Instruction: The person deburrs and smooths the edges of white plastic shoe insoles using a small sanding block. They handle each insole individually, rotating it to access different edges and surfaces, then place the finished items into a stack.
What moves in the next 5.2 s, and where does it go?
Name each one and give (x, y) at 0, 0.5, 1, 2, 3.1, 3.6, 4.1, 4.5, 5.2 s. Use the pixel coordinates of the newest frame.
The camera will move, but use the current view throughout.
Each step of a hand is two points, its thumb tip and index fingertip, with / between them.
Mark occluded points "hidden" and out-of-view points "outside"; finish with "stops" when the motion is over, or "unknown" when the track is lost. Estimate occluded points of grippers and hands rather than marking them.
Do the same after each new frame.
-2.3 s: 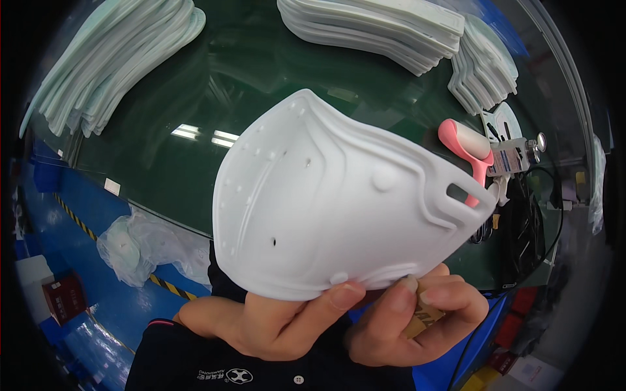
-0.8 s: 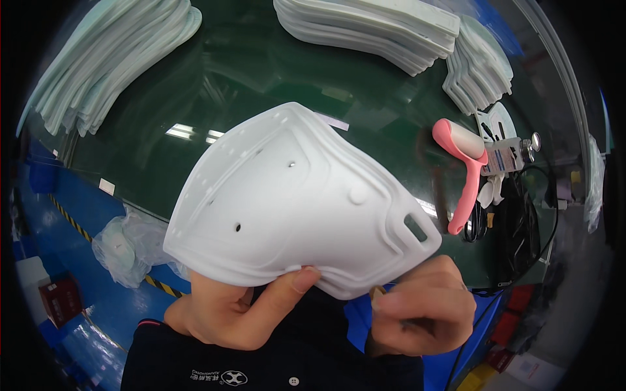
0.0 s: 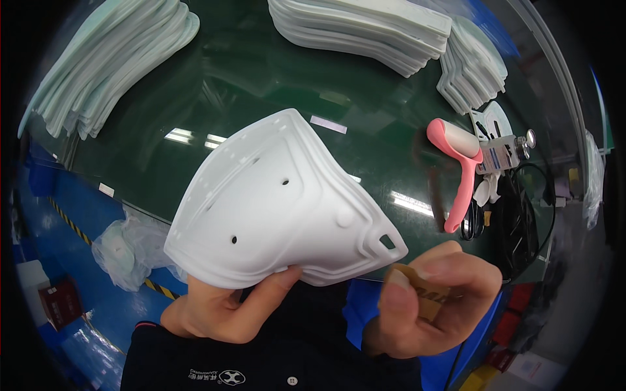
white insole with mint patterned face: (279, 203) (268, 203) (310, 190) (361, 250) (366, 201) (348, 215) (326, 212) (327, 217) (342, 212)
small tan sanding block: (423, 291) (415, 169) stops
left hand: (286, 280)/(293, 238) (256, 268)/(263, 223) (261, 204)/(284, 169) outside/(284, 247) (170, 194)/(212, 217) (295, 345)/(255, 260) (277, 313)/(221, 239) (286, 319)/(225, 254) (295, 328)/(252, 260)
right hand: (373, 278)/(413, 261) (444, 180)/(450, 171) (338, 261)/(344, 230) (348, 355)/(362, 230) (377, 294)/(411, 181) (357, 306)/(385, 174) (366, 333)/(365, 241) (386, 335)/(381, 233) (400, 303)/(461, 203)

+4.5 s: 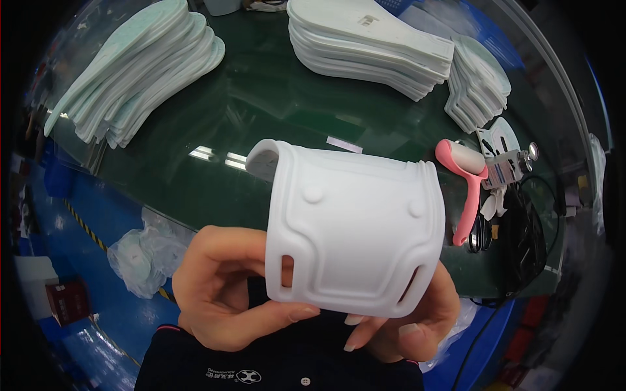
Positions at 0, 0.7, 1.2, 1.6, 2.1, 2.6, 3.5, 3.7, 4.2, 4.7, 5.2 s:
white insole with mint patterned face: (350, 223) (362, 219) (353, 212) (348, 216) (365, 209) (347, 209) (364, 190) (361, 187) (357, 178) (362, 178) (355, 185)
left hand: (314, 308)/(272, 248) (320, 317)/(293, 252) (341, 302)/(290, 225) (285, 328)/(307, 259) (218, 237)/(294, 200) (319, 263)/(323, 203) (355, 188)/(362, 142) (351, 168)/(354, 157) (330, 164)/(330, 154) (334, 174)/(336, 161) (333, 173)/(334, 161)
right hand: (397, 325)/(392, 236) (409, 297)/(462, 213) (384, 315)/(469, 231) (382, 319)/(466, 230) (385, 311)/(458, 225) (413, 267)/(441, 197) (434, 165)/(431, 137) (418, 175)/(419, 139) (389, 199)/(411, 154) (377, 191)/(406, 152) (453, 183)/(481, 161)

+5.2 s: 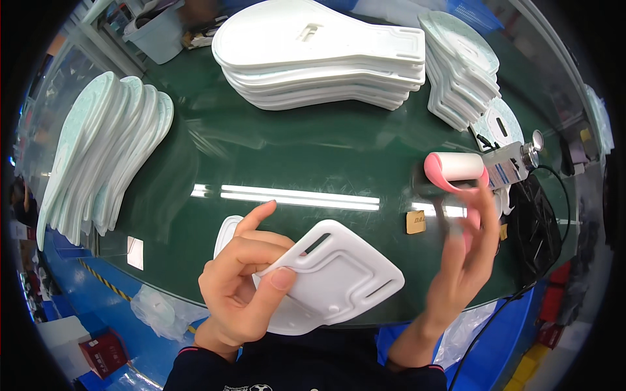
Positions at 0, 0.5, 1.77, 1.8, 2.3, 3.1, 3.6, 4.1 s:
white insole with mint patterned face: (318, 281) (318, 275) (304, 330) (305, 330) (316, 320) (325, 343) (329, 335) (318, 295)
pink lint roller: (460, 184) (500, 226) (453, 184) stops
left hand: (293, 271)/(291, 259) (299, 262)/(302, 241) (265, 310)/(270, 285) (263, 312)/(269, 287) (265, 325)/(266, 288) (287, 349)/(281, 316) (281, 326)/(285, 298) (331, 273)/(323, 248)
right hand: (444, 228)/(478, 191) (508, 258)/(503, 231) (473, 215)/(482, 194) (473, 224)/(482, 198) (335, 365)/(347, 342) (380, 343)/(369, 330) (395, 282)/(406, 252) (428, 227)/(444, 205)

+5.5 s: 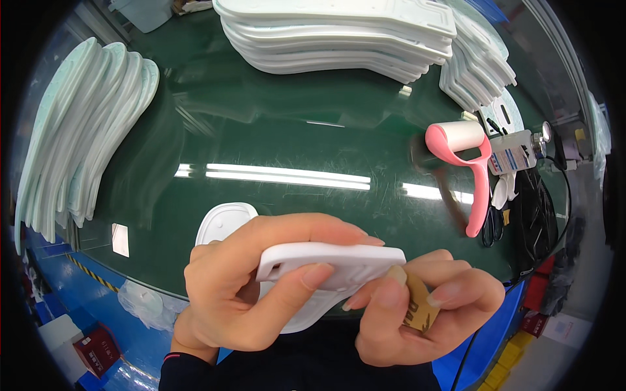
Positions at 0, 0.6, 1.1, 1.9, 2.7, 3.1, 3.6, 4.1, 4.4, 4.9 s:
white insole with mint patterned face: (318, 279) (315, 281) (311, 277) (333, 302) (298, 261) (284, 293) (315, 324) (311, 295) (377, 238) (374, 277)
small tan sanding block: (419, 303) (423, 293) (445, 212) (402, 202) stops
left hand: (342, 266)/(321, 232) (342, 270)/(325, 240) (324, 262)/(323, 214) (324, 286)/(301, 249) (282, 386)/(311, 280) (215, 345)/(216, 256) outside/(288, 312) (333, 387)/(343, 351) (302, 387)/(249, 274) (256, 365)/(171, 275)
right hand: (368, 277)/(427, 289) (377, 269)/(425, 284) (439, 203)/(455, 193) (437, 280)/(421, 270) (399, 317)/(404, 259) (410, 360)/(402, 300) (437, 353)/(407, 335) (473, 259)/(365, 217) (416, 325)/(394, 226) (395, 337)/(393, 282)

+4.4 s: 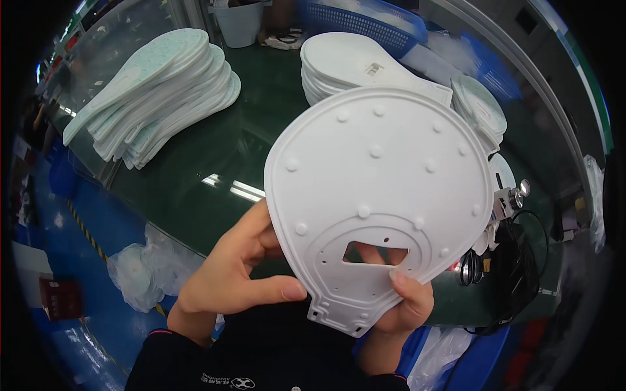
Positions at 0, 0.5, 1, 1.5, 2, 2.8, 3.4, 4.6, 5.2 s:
white insole with mint patterned face: (377, 200) (371, 235) (393, 270) (362, 263) (357, 288) (349, 282) (327, 298) (339, 289) (339, 290)
pink lint roller: (454, 266) (454, 266) (454, 266) (454, 266) (454, 266) (454, 266) (425, 309) (458, 222) (458, 222)
left hand: (310, 297)/(306, 202) (285, 265)/(265, 184) (352, 310)/(387, 299) (340, 269)/(345, 259) (337, 287)/(349, 277) (319, 278)/(339, 273) (323, 282)/(335, 275) (316, 301)/(337, 293) (318, 292)/(336, 287)
right hand: (395, 283)/(388, 215) (377, 315)/(381, 267) (436, 229)/(399, 196) (431, 253)/(423, 207) (386, 284)/(399, 272) (458, 230)/(464, 229) (464, 358)/(473, 280) (439, 248)/(451, 230) (381, 286)/(402, 251)

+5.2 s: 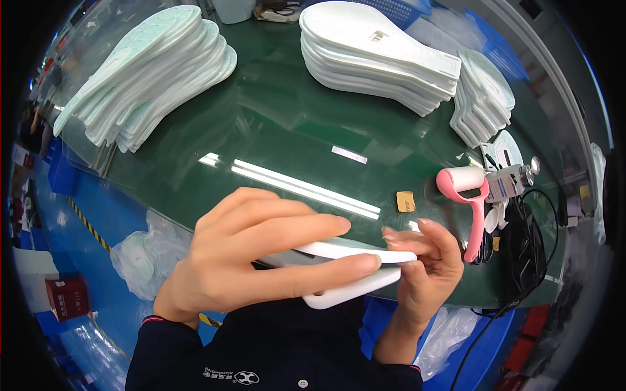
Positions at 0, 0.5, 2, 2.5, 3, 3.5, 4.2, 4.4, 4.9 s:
white insole with mint patterned face: (347, 269) (344, 283) (367, 270) (365, 268) (343, 227) (325, 258) (336, 257) (338, 260) (346, 261)
small tan sanding block: (405, 201) (405, 201) (405, 201) (405, 201) (405, 201) (479, 257) (408, 340) (397, 348) (397, 343)
left hand: (325, 271)/(345, 266) (315, 293)/(315, 271) (326, 301)/(344, 305) (329, 307)/(339, 292) (308, 251)/(315, 215) (321, 318)/(328, 293) (340, 310)/(351, 291) (339, 311)/(350, 291) (343, 308)/(356, 292)
right hand: (392, 263)/(415, 224) (408, 324)/(419, 256) (388, 261)/(410, 232) (380, 260)/(398, 233) (411, 217)/(426, 197) (467, 250)/(491, 235) (355, 331)/(404, 335) (359, 327)/(405, 335) (357, 325)/(402, 335)

